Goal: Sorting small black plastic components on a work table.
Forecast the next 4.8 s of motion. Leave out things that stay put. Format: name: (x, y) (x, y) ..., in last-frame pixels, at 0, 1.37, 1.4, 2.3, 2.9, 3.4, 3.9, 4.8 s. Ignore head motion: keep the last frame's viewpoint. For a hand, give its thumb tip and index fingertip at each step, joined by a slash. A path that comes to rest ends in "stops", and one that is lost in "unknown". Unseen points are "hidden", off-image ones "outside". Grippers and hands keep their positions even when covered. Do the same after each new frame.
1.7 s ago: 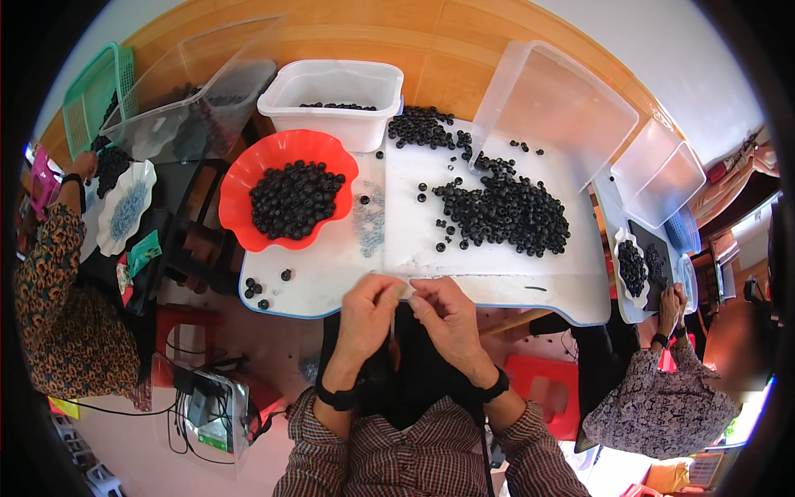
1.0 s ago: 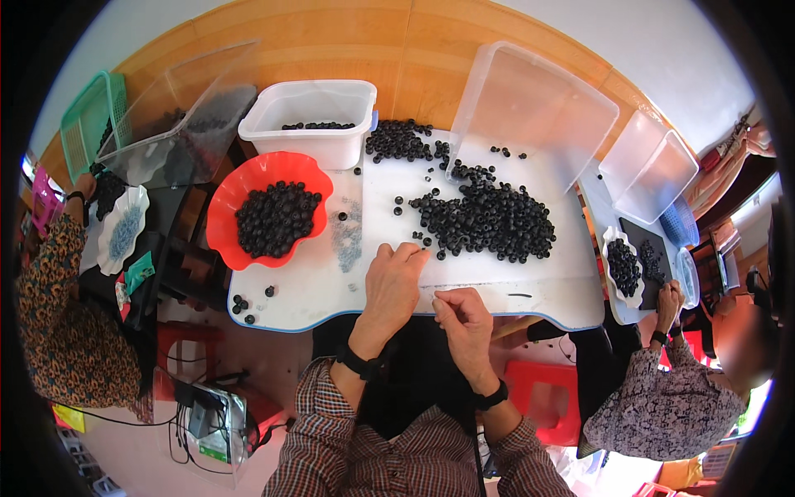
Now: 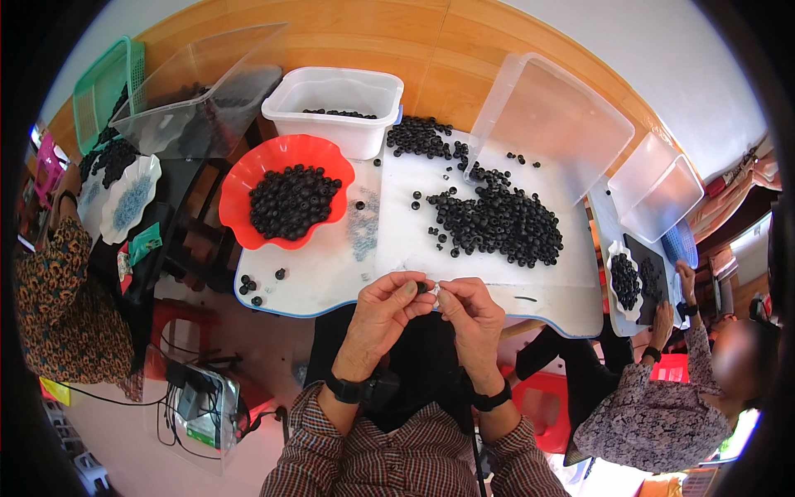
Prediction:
black round plastic cap: (422, 288) (410, 301) (410, 302) (407, 306) (407, 305) (400, 299) stops
small black plastic insert: (439, 247) (439, 247) (439, 247) (439, 247) (440, 247) (411, 283) (408, 296) (405, 301)
left hand: (408, 285)/(421, 276) (399, 296)/(410, 288) (399, 296)/(410, 288) (399, 299)/(410, 294) (399, 299)/(410, 295) (392, 293)/(403, 285) (397, 296)/(406, 289) (389, 293)/(404, 289)
right hand: (442, 296)/(443, 287) (419, 309)/(418, 298) (419, 309)/(418, 299) (414, 308)/(415, 305) (445, 252)/(448, 250) (419, 290)/(423, 285) (415, 297)/(414, 290) (412, 306)/(411, 296)

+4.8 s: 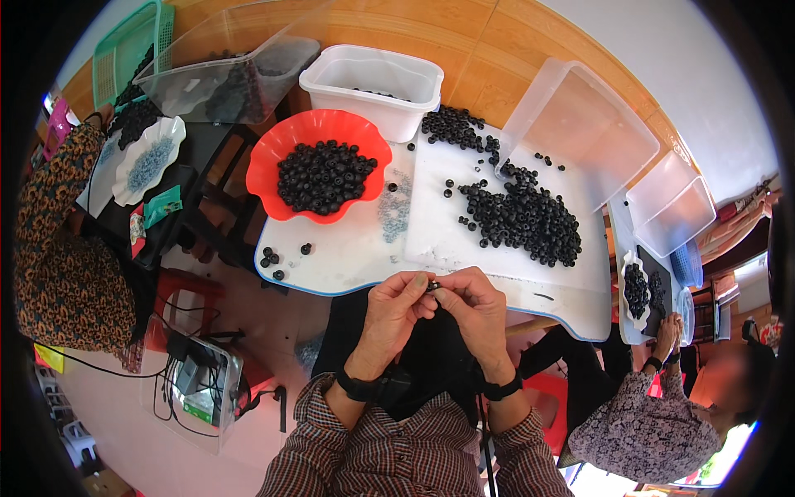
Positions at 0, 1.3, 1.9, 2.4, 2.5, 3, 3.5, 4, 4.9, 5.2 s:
left hand: (418, 277)/(432, 275) (429, 290)/(429, 276) (411, 282)/(425, 271) (417, 287)/(428, 277) (417, 287)/(428, 281) (423, 285)/(437, 283) (426, 291)/(436, 280) stops

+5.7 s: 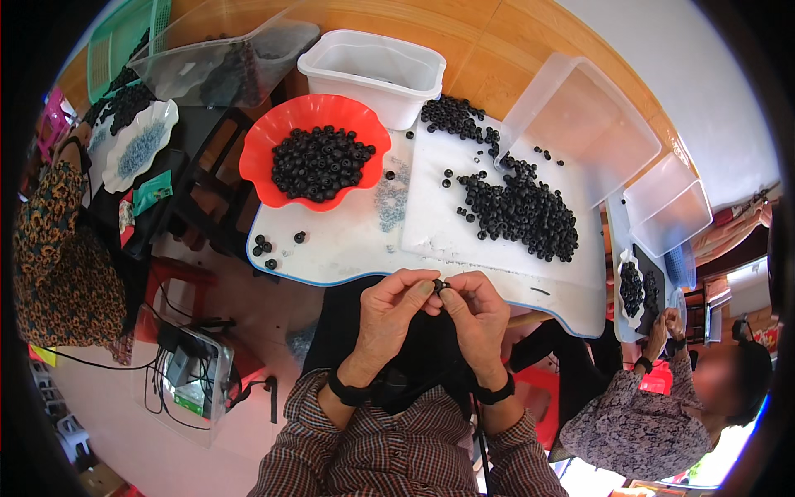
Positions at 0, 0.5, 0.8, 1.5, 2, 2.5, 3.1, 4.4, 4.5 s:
black round plastic cap: (439, 286) (434, 287) (431, 287) (424, 289) (415, 287) (413, 283) hidden hidden hidden
left hand: (426, 284)/(436, 272) (424, 285)/(431, 272) (428, 290)/(429, 275) (417, 287)/(429, 276) (402, 280)/(420, 273) (398, 273)/(418, 267) (334, 173)/(341, 174) (410, 264)/(414, 258) (411, 265)/(415, 259)
right hand: (445, 291)/(448, 285) (439, 292)/(444, 286) (434, 295)/(439, 289) (435, 298)/(438, 285) (434, 300)/(438, 286) (432, 297)/(437, 285) (418, 293)/(421, 286) (428, 263)/(419, 269) (429, 264)/(419, 270)

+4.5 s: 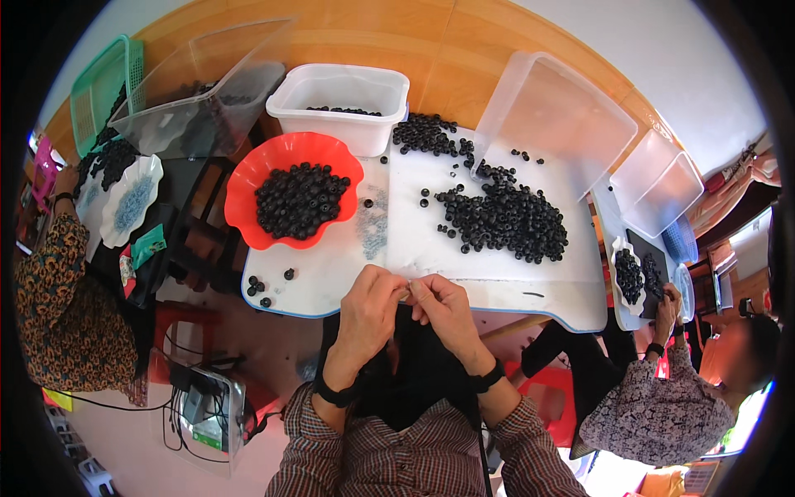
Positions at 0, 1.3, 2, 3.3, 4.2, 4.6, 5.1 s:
black round plastic cap: (451, 234) (451, 234) (451, 234) (449, 237) (443, 263) (441, 283) (426, 289)
tiny translucent blue part: hidden (413, 263) (430, 290) (457, 279) (457, 280) (454, 285) (440, 291)
left hand: (397, 287)/(400, 281) (406, 260)/(405, 259) (425, 293)/(427, 284) (448, 242)/(448, 231) (435, 265)/(443, 255) (432, 287)/(439, 273) (416, 286)/(426, 277)
right hand: (415, 284)/(408, 291) (434, 282)/(439, 280) (434, 294)/(433, 294) (460, 285)/(465, 282) (462, 283)/(467, 281) (459, 288)/(460, 286) (446, 294)/(445, 292)

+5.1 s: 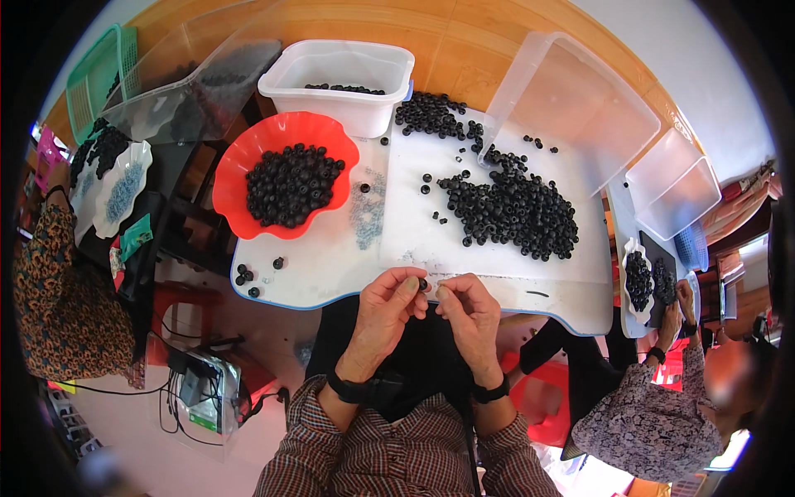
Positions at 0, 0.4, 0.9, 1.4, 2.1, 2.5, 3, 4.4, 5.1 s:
black round plastic cap: (422, 285) (422, 290) (424, 304) (419, 300) (412, 293) (407, 288) (416, 290) stops
small black plastic insert: (443, 221) (443, 221) (443, 221) (443, 221) (445, 222) (435, 255) (426, 281) (416, 292) (418, 297)
left hand: (412, 281)/(423, 271) (411, 281)/(425, 277) (416, 294)/(427, 292) (411, 294)/(424, 291) (403, 286)/(417, 281) (396, 282)/(412, 277) (404, 285)/(420, 277) (401, 286)/(415, 276) (406, 292)/(415, 279)
right hand: (443, 291)/(442, 288) (433, 295)/(435, 292) (429, 306)/(436, 303) (423, 301)/(428, 301) (450, 227)/(447, 219) (439, 257)/(438, 248) (431, 284)/(427, 271) (423, 296)/(426, 287) (425, 299)/(427, 291)

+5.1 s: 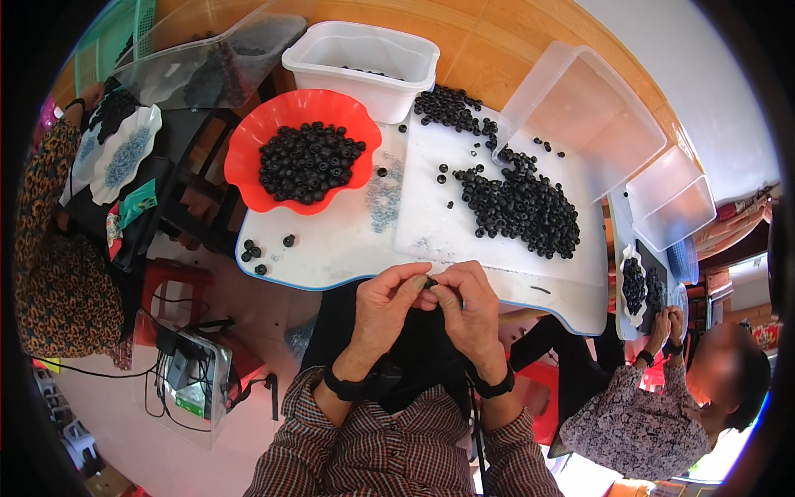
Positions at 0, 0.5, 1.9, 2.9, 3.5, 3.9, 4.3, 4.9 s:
left hand: (419, 279)/(428, 266) (424, 286)/(425, 271) (323, 191)/(319, 178) (382, 240)/(372, 227) (377, 237)/(373, 233) (376, 239)/(373, 237) (386, 251)/(383, 249) (392, 256)/(390, 247)
right hand: (437, 286)/(441, 278) (430, 294)/(436, 286) (429, 286)/(431, 281) (423, 275)/(424, 271) (421, 273)/(423, 270) (418, 265)/(419, 263) (405, 252)/(396, 261) (402, 251)/(396, 259)

